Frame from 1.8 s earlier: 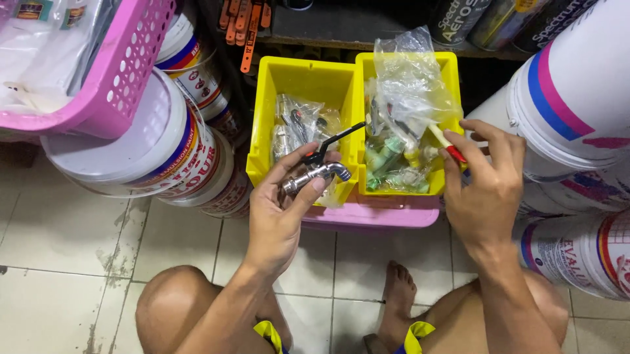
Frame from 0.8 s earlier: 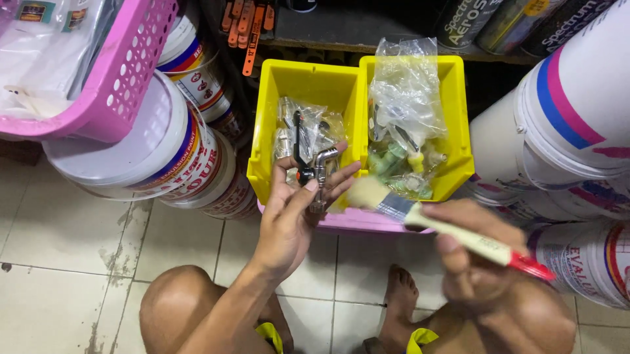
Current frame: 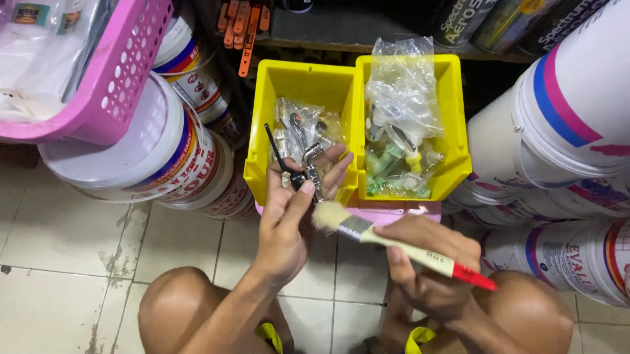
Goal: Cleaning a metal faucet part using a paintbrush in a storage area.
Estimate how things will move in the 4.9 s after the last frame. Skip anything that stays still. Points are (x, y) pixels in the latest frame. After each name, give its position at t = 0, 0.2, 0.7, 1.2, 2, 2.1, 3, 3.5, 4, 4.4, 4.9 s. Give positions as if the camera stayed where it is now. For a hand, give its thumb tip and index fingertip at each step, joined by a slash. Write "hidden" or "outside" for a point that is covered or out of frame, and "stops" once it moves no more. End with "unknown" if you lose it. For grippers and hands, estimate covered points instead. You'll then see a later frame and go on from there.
chrome faucet with black lever handle: (307, 176) (309, 176) (307, 177) (340, 197) (327, 195) (321, 188) (318, 187) (320, 187) (309, 184) (311, 189) (308, 184)
paintbrush with cream and red handle: (402, 246) (416, 236) (434, 236) (413, 230) (488, 217) (509, 207) (417, 245) (420, 251) (426, 245) (414, 247) (427, 251)
left hand: (315, 188)/(301, 174) (317, 188)/(303, 171) (297, 182)/(300, 169) (350, 221)/(324, 201) (351, 214)/(338, 176) (340, 195)/(335, 171) (341, 193)/(338, 175) (340, 194)/(342, 178) (329, 194)/(328, 174) (331, 197)/(332, 179) (326, 192)/(327, 174)
right hand: (390, 250)/(383, 233) (407, 237)/(398, 221) (422, 238)/(411, 221) (369, 233)/(372, 200) (489, 212)/(443, 183) (509, 191)/(466, 172) (392, 242)/(387, 217) (403, 251)/(395, 228) (409, 240)/(398, 218) (398, 249)/(389, 225) (411, 254)/(400, 228)

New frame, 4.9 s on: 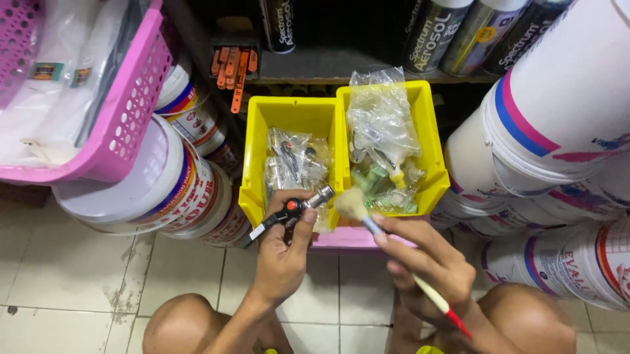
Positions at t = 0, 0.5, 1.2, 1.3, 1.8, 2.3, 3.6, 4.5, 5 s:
chrome faucet with black lever handle: (294, 207) (299, 209) (295, 211) (295, 212) (298, 189) (295, 194) (287, 191) (289, 187) (303, 197)
paintbrush with cream and red handle: (402, 263) (392, 264) (402, 254) (408, 266) (378, 248) (397, 254) (382, 246) (375, 322) (394, 313)
left hand: (310, 214)/(311, 198) (317, 215)/(317, 201) (310, 219)/(313, 202) (313, 220)/(313, 200) (301, 193)/(320, 192) (292, 198)/(324, 189) (288, 194)/(306, 194) (292, 194)/(304, 189) (302, 197)/(317, 194)
right hand: (388, 265)/(377, 242) (375, 262)/(363, 240) (388, 252)/(377, 230) (399, 278)/(385, 251) (358, 247)/(353, 228) (388, 264)/(379, 232) (363, 250)/(357, 226) (390, 329)/(357, 307) unknown

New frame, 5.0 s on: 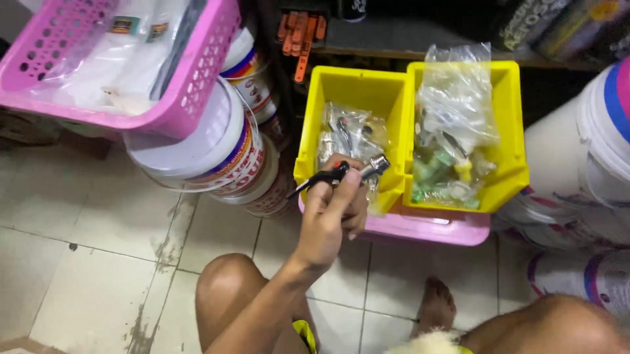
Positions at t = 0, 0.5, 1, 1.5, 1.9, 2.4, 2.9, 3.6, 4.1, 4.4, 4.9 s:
chrome faucet with black lever handle: (345, 172) (327, 168) (338, 175) (336, 173) (346, 181) (354, 189) (353, 187) (347, 176) (359, 186) (356, 187) (345, 171)
paintbrush with cream and red handle: (442, 304) (465, 296) (448, 230) (442, 233) (442, 230) (451, 239) (447, 232) (443, 232) (456, 226) (462, 240) (443, 233)
left hand: (345, 172)/(360, 170) (334, 172)/(345, 168) (348, 177)/(355, 170) (350, 179)/(354, 168) (362, 185)/(365, 177) (371, 190)/(367, 172) (364, 197)/(363, 166) (341, 185)/(358, 203) (368, 195)/(369, 163) (367, 198)/(376, 165) (351, 187)/(368, 166)

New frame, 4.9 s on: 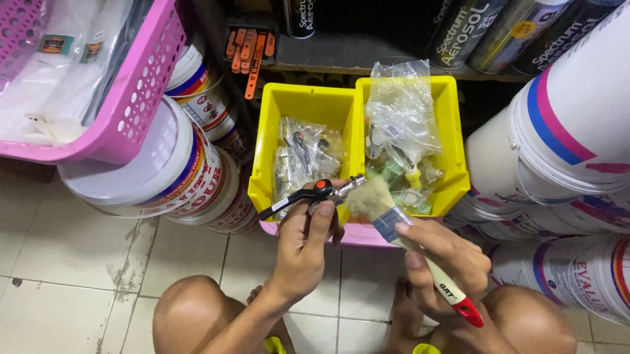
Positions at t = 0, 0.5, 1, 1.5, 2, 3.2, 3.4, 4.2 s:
chrome faucet with black lever handle: (323, 191) (329, 193) (328, 192) (333, 193) (332, 194) (326, 194) (331, 195) (331, 201)
paintbrush with cream and red handle: (415, 251) (417, 248) (408, 255) (395, 266) (425, 250) (411, 263) (433, 249) (419, 255)
left hand: (328, 207)/(345, 186) (328, 213)/(350, 184) (323, 214)/(345, 194) (330, 213)/(355, 194) (330, 207)/(350, 179) (334, 208)/(349, 186) (339, 210)/(351, 186) (339, 216)/(349, 185)
right hand: (403, 258)/(399, 233) (405, 261)/(401, 235) (403, 263)/(390, 235) (396, 275)/(384, 244) (416, 252)/(404, 227) (407, 262)/(390, 238) (422, 252)/(405, 229) (416, 255)/(400, 232)

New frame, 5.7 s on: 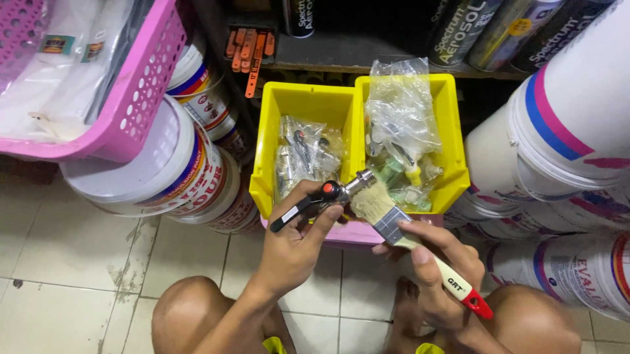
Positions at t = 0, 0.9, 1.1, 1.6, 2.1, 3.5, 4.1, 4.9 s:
chrome faucet with black lever handle: (331, 193) (332, 191) (340, 199) (348, 206) (348, 210) (350, 211) (345, 212) (351, 214)
paintbrush with cream and red handle: (419, 249) (418, 248) (421, 249) (425, 246) (431, 240) (417, 262) (403, 270) (478, 250)
left hand: (339, 212)/(335, 197) (339, 212)/(334, 195) (346, 216)/(345, 196) (333, 224)/(346, 192) (334, 227)/(351, 200) (340, 222)/(346, 204) (340, 219)/(337, 220) (343, 229)/(339, 224)
right hand: (417, 253)/(402, 224) (411, 247)/(397, 221) (412, 247)/(397, 222) (417, 244)/(398, 224) (429, 235)/(405, 217) (408, 263)/(394, 239) (390, 261)/(386, 232) (447, 254)/(444, 228)

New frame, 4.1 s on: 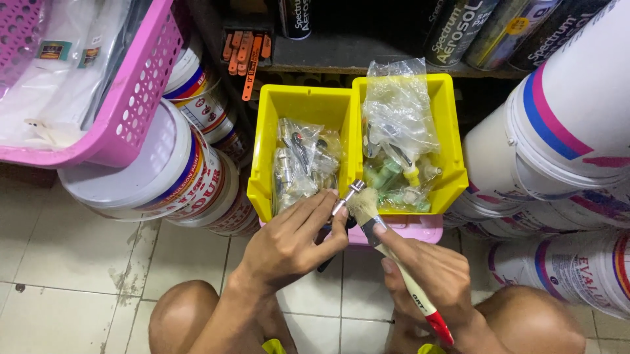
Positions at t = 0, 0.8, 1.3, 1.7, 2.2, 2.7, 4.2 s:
chrome faucet with black lever handle: (341, 210) (346, 212) (352, 218) (356, 225) (359, 226) (355, 230) (370, 242)
paintbrush with cream and red handle: (400, 267) (474, 247) (445, 263) (463, 243) (459, 210) (478, 221) (425, 250)
left hand: (335, 217)/(333, 218) (338, 227)/(334, 222) (349, 228)/(342, 232) (352, 233)/(347, 234) (350, 235)/(343, 240) (345, 236)/(339, 243) (359, 246)/(354, 252)
right hand: (387, 259)/(382, 230) (443, 251)/(440, 224) (404, 253)/(408, 240) (424, 242)/(434, 225) (435, 221)/(429, 208) (464, 234)/(459, 217) (386, 246)/(379, 225)

